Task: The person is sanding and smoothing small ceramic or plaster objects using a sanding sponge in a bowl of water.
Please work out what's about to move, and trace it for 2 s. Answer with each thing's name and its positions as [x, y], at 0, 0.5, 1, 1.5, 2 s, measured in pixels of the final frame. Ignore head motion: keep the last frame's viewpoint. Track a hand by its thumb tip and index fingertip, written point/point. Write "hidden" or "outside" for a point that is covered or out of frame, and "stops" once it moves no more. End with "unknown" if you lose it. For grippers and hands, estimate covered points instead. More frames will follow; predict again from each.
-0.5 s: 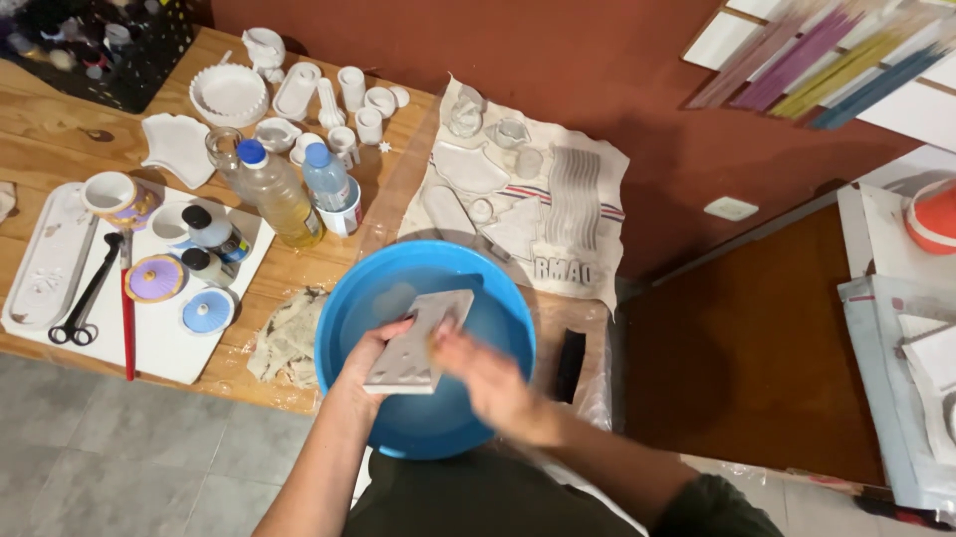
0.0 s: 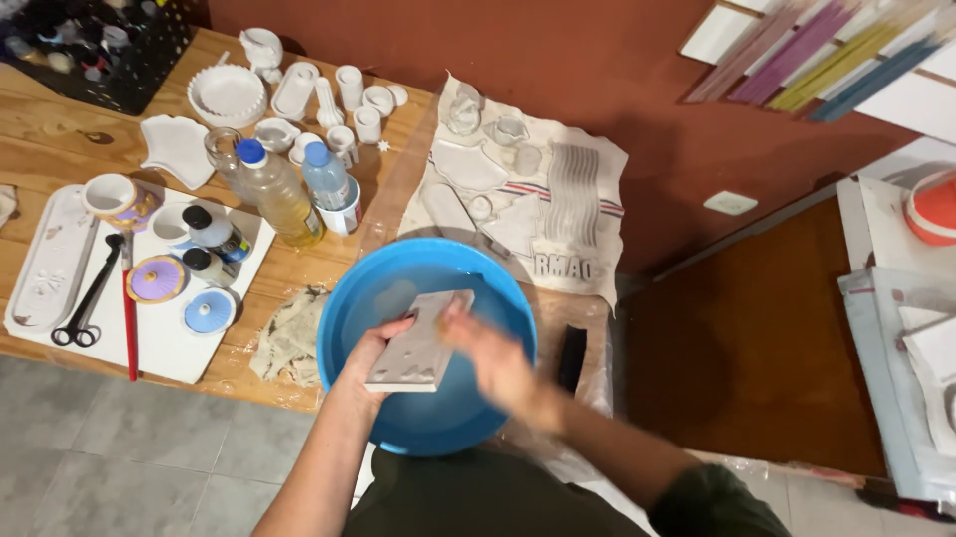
small orange sanding sponge: [445, 324] [455, 304] [462, 288] stops
right hand: [473, 343]/[455, 316] [474, 334]/[458, 311] [483, 329]/[461, 297] [485, 327]/[460, 302] [476, 334]/[452, 312]

